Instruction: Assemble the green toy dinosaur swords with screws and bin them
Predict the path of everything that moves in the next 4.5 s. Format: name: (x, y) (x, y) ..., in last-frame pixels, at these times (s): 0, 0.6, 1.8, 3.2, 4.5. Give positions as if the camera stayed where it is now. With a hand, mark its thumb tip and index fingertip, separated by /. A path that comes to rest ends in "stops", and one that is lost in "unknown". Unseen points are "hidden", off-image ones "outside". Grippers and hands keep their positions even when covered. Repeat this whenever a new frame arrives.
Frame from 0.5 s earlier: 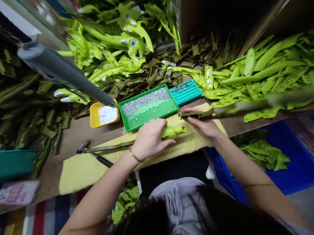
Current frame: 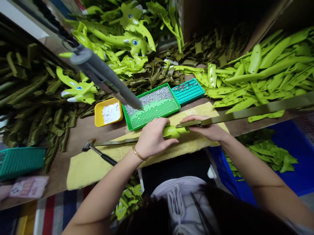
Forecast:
green dinosaur-head toy body: (168, 133) (163, 126) (162, 117) (156, 128) (155, 133)
long dark olive lattice blade: (253, 111) (226, 70) (202, 51) (200, 80) (202, 88)
short olive grip sleeve: hidden hidden (192, 103) (181, 111) (186, 115)
lime green curved blade cover: hidden hidden hidden (213, 74) (196, 104)
left hand: (177, 140)/(169, 124) (172, 131)/(163, 118) (166, 121)/(167, 111) (182, 117)/(178, 114) (186, 121)/(185, 104)
right hand: (186, 129)/(181, 123) (170, 118)/(173, 113) (198, 100)/(202, 97) (213, 79)/(217, 80) (209, 92)/(191, 93)

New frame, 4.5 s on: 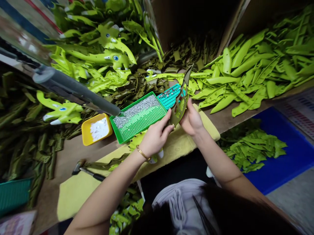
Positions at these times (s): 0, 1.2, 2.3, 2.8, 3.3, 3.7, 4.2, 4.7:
green dinosaur-head toy body: (145, 144) (146, 138) (145, 147) (140, 147) (137, 149) (137, 152) (145, 152) hidden
long dark olive lattice blade: (183, 93) (182, 89) (188, 104) (182, 107) (178, 115) (183, 110) (180, 105) (179, 118)
lime green curved blade cover: (181, 108) (181, 103) (179, 127) (176, 125) (174, 128) (174, 136) (176, 120) (173, 131)
left hand: (173, 126)/(171, 110) (173, 125)/(168, 114) (180, 130)/(176, 131) (177, 133)/(174, 131) (174, 138)/(170, 132) (189, 123)/(179, 122) (173, 129)/(167, 132) unknown
right hand: (189, 96)/(174, 99) (174, 114)/(175, 118) (180, 130)/(175, 118) (177, 128)/(177, 119) (178, 120)/(186, 125) (183, 114)/(188, 122) (164, 136)/(168, 139) (164, 135)/(175, 141)

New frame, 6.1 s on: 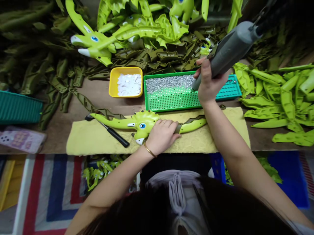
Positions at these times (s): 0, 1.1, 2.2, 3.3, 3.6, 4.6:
long dark olive lattice blade: (200, 117) (197, 113) (189, 119) (191, 118) stops
short olive grip sleeve: (179, 128) hidden (176, 126) (177, 126) (177, 127) (170, 127)
lime green curved blade cover: (193, 125) (193, 122) (185, 126) (189, 124) (187, 126) (190, 123)
gray electric screwdriver: (227, 54) (251, 49) (227, 124) (224, 59) (223, 99) (222, 54)
left hand: (180, 135)/(177, 125) (178, 132)/(176, 125) (175, 130)/(173, 126) (175, 131)/(174, 125) (174, 130)/(175, 126) (140, 138)/(134, 134)
right hand: (208, 59)/(208, 61) (217, 61)/(222, 55) (193, 129)/(204, 114) (197, 70)/(205, 60) (193, 109)/(200, 90) (197, 63)/(201, 53)

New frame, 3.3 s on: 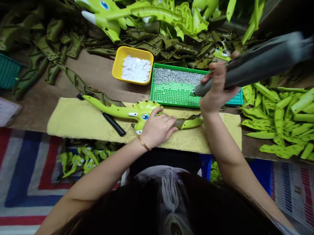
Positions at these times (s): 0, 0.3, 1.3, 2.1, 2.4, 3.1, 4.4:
green dinosaur-head toy body: (145, 116) (145, 115) (147, 117) (165, 115) stops
long dark olive lattice blade: (195, 117) (195, 116) (195, 115) hidden hidden (220, 113) (218, 114)
short olive grip sleeve: (180, 123) (179, 123) (173, 122) (182, 123) (182, 124) (187, 122) (182, 124)
lime green curved blade cover: (192, 123) (190, 124) (194, 122) hidden hidden (197, 125) (212, 122)
gray electric screwdriver: (250, 64) (248, 102) (243, 59) (241, 124) (234, 127) (230, 55) (213, 83)
left hand: (177, 127)/(177, 121) (177, 126)/(177, 122) (141, 128)/(133, 123) (161, 124)/(151, 122) stops
right hand: (222, 68)/(229, 60) (213, 106)/(223, 89) (219, 62)/(222, 54) (201, 130)/(214, 107) (190, 131)/(204, 112) (206, 56)/(208, 60) (181, 92)/(190, 77)

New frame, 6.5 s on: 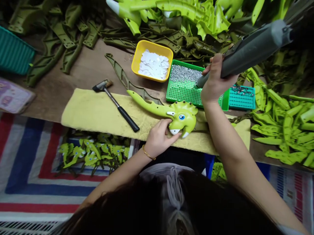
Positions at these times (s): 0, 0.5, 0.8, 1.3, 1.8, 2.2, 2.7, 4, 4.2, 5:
green dinosaur-head toy body: (183, 117) (183, 120) (181, 120) (185, 119) (185, 119) (185, 119) (179, 122) (191, 128) (191, 133) (186, 135)
long dark olive lattice blade: (236, 119) (231, 121) (228, 122) (234, 120) (233, 116) (238, 122) (229, 129) (248, 131) (239, 135) (233, 140)
short olive grip sleeve: (202, 127) (202, 127) (202, 127) (202, 127) (201, 126) (203, 129) hidden (209, 137) hidden hidden
lime green curved blade cover: hidden (225, 128) (222, 130) (234, 125) (231, 122) (235, 128) (226, 135) (237, 141) (239, 142) (231, 146)
gray electric screwdriver: (245, 54) (239, 83) (230, 85) (255, 37) (234, 47) (260, 47) (199, 67) (254, 47) (247, 45) (216, 35)
left hand: (179, 134)/(174, 124) (182, 134)/(175, 123) (182, 134)/(176, 123) (183, 137)/(176, 126) (182, 136)/(174, 126) (164, 121)/(151, 113) (156, 104)/(145, 97) (158, 110)/(148, 106) (162, 114)/(153, 110) (154, 116)/(140, 103)
right hand: (215, 58)/(216, 52) (207, 95)/(217, 61) (182, 104)/(191, 83) (220, 45)/(228, 32) (206, 57)/(209, 49) (222, 54)/(232, 33) (160, 86)/(164, 82) (225, 50)/(227, 44) (202, 60)/(217, 26) (154, 62)/(151, 60)

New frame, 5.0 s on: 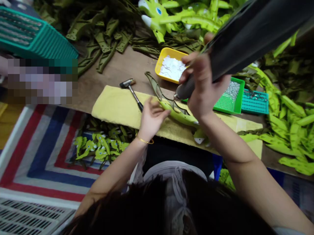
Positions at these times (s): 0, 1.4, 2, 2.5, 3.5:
green dinosaur-head toy body: (201, 131) (87, 143) (107, 125) (113, 117) (100, 148)
long dark olive lattice blade: (250, 132) hidden hidden hidden (57, 64)
short olive grip sleeve: hidden (108, 114) (109, 90) (101, 74) (106, 122)
lime green curved blade cover: (249, 138) (118, 80) (78, 36) hidden (84, 101)
gray electric screwdriver: (240, 42) (284, 72) stops
small black-handled hammer: (136, 99) (136, 99) (136, 99) (136, 99) (153, 97)
left hand: (173, 111)/(160, 99) (87, 158)/(79, 155) (107, 142)/(115, 142) (114, 132)/(127, 137) (104, 159)/(101, 166)
right hand: (195, 61)/(183, 61) (181, 65)/(181, 59) (150, 86)/(155, 88) (125, 127)/(135, 126) (158, 112)/(156, 105)

